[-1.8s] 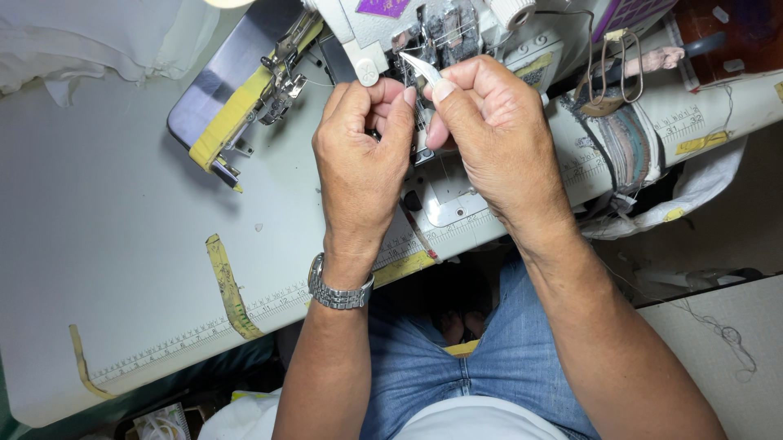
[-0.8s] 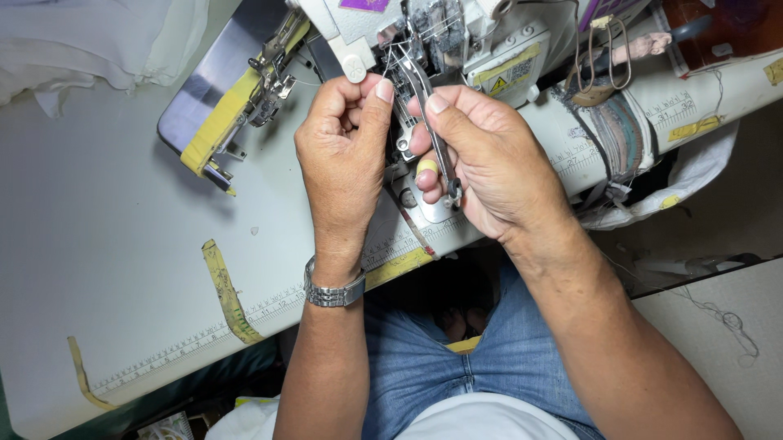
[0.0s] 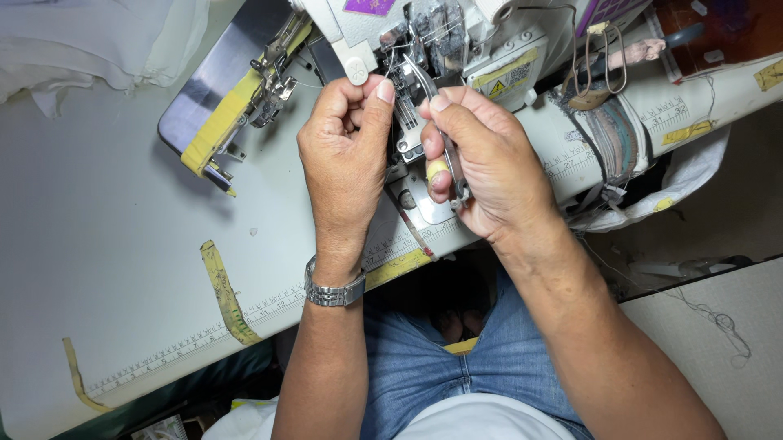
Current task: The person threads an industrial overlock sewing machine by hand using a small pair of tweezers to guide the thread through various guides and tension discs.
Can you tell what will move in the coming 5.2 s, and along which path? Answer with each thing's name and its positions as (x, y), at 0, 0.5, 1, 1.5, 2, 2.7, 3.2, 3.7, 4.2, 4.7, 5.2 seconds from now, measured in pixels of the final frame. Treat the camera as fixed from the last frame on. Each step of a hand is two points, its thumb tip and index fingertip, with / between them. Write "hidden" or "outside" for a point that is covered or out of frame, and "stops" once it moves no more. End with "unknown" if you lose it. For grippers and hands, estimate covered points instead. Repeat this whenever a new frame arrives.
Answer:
curved metal tweezers: (442, 125) (437, 97) (428, 91) (426, 89) (425, 85) (428, 85) (430, 88) (424, 83) (447, 104) (435, 118) (440, 118)
right hand: (436, 97)/(424, 110) (439, 106)/(445, 111) (432, 99)/(440, 111) (428, 98)/(436, 107) (428, 91)/(435, 106) (430, 93)/(437, 107) (433, 97)/(441, 106) (429, 90)/(436, 110) (446, 114)/(443, 123) (432, 88)/(415, 101) (429, 87)/(417, 94)

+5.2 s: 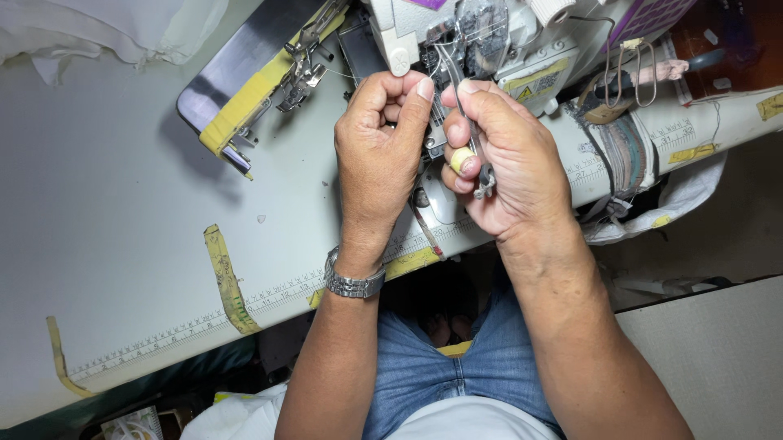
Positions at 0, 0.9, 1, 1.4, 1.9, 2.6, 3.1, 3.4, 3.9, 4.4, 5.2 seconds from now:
curved metal tweezers: (471, 120) (467, 119) (466, 118) (471, 124) (491, 122) (479, 103) (483, 96) (477, 92) (481, 98) (472, 91) (470, 86)
right hand: (464, 88)/(450, 94) (464, 90)/(448, 99) (463, 89)/(447, 100) (469, 98)/(458, 107) (483, 134)/(494, 114) (473, 100)/(475, 97) (478, 98)/(481, 96) (474, 95)/(477, 94) (474, 103)/(484, 95) (472, 93)/(474, 97) (472, 91)/(474, 93)

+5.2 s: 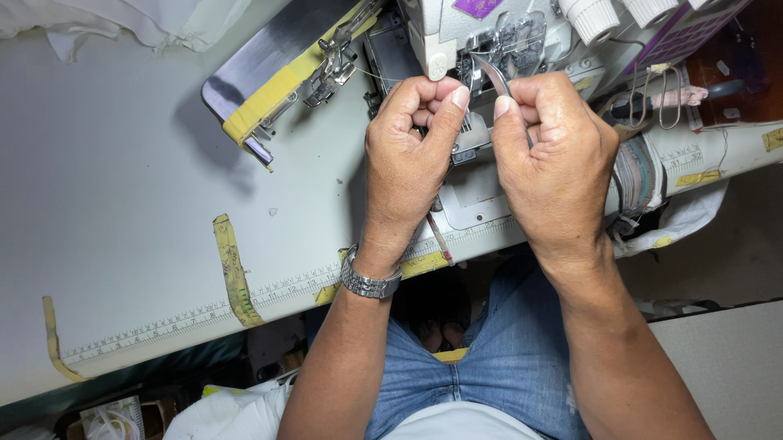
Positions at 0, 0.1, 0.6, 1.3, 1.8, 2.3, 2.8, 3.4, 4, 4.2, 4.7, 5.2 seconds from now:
curved metal tweezers: (507, 94) (507, 92) (506, 92) (514, 121) (500, 127) (509, 132) (540, 108) (530, 111) (524, 115) (517, 116) (554, 136) (520, 152)
white sewing thread: (471, 78) (471, 78) (479, 89) (477, 77) (477, 78) (475, 79) (487, 93) (488, 102) (494, 109) (489, 110) (487, 117) (483, 122)
left hand: (459, 96)/(460, 96) (462, 96)/(459, 97) (469, 100)/(466, 102) (466, 95)/(471, 97) (464, 95)/(469, 96) (463, 96)/(468, 97) (479, 113)/(484, 115) (473, 110)/(471, 91) (412, 110)/(420, 107) (470, 138)/(472, 106) (468, 133)/(474, 144) (460, 118)/(468, 129)
right hand: (508, 99)/(510, 101) (507, 100)/(510, 100) (507, 98)/(509, 103) (515, 130)/(505, 118) (505, 96)/(486, 101) (503, 111)/(498, 116) (516, 114)/(517, 95) (484, 111)/(483, 124) (499, 130)/(495, 143) (492, 131)/(490, 141) (537, 138)/(531, 108) (518, 157)/(511, 130)

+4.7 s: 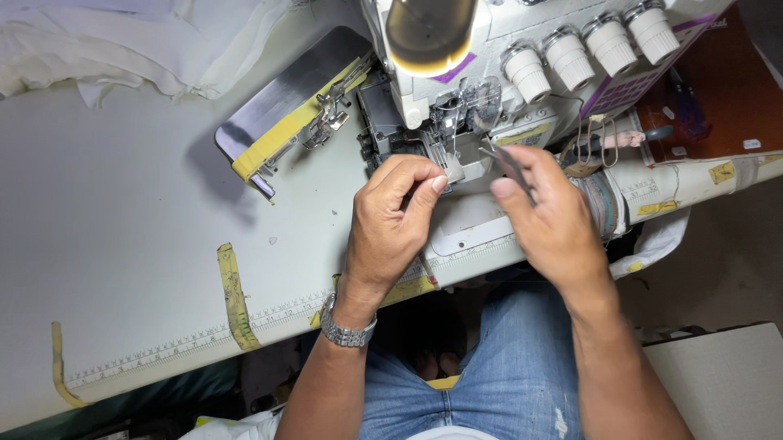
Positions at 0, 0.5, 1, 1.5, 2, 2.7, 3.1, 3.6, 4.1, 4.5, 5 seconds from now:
curved metal tweezers: (515, 174) (486, 187) (494, 183) (478, 178) (470, 177) (465, 173) (465, 171) stops
white sewing thread: (455, 159) (454, 163) (446, 162) (449, 128) (439, 135) hidden hidden hidden (442, 129) stops
left hand: (440, 172)/(446, 180) (434, 160)/(442, 168) (428, 159)/(439, 166) (439, 156)/(433, 135) (430, 156)/(427, 144) (432, 158)/(428, 145) (429, 158)/(428, 146) (435, 147)/(428, 142) (436, 141)/(439, 140) stops
right hand: (500, 175)/(496, 150) (484, 191)/(477, 169) (490, 181)/(477, 172) (469, 157)/(458, 162) (460, 148)/(457, 161) (459, 145)/(452, 166) (456, 141)/(448, 159) (456, 137)/(448, 161) (461, 143)/(462, 148) stops

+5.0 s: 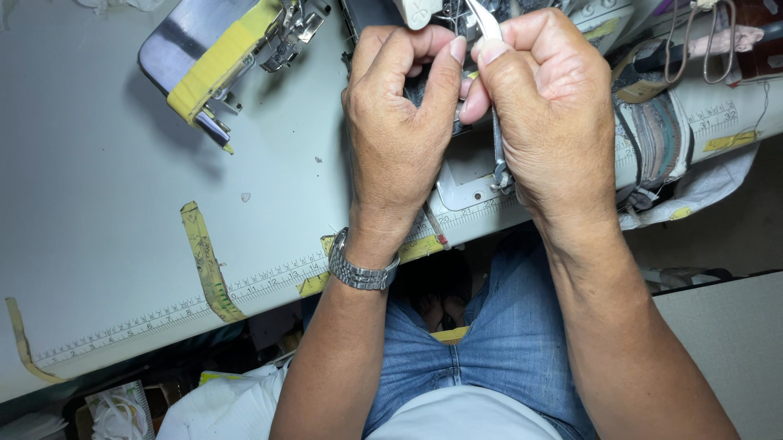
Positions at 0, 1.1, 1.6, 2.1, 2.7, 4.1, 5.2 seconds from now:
curved metal tweezers: (494, 83) (492, 71) (509, 102) (497, 83) (506, 95) (495, 84) (490, 87)
white sewing thread: (458, 24) (456, 18) (458, 15) (457, 13) (453, 12) stops
right hand: (484, 41)/(483, 55) (477, 34)/(477, 47) (514, 56)/(484, 76) (508, 29)/(464, 43) (502, 44)/(487, 65) (499, 25)/(467, 48) (495, 30)/(471, 54)

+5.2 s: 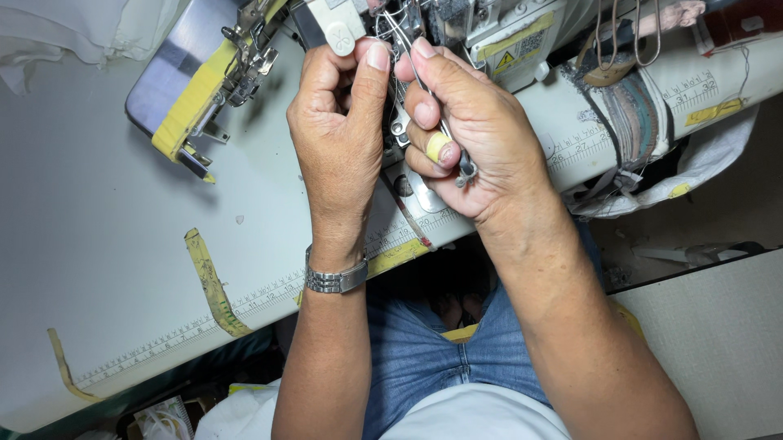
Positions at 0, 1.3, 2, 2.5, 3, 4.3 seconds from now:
curved metal tweezers: (429, 95) (422, 57) (420, 48) (414, 44) (416, 49) (425, 100)
right hand: (423, 42)/(406, 67) (412, 64)/(431, 87) (418, 56)/(433, 84) (413, 53)/(432, 82) (413, 58)/(429, 85) (420, 52)/(397, 74)

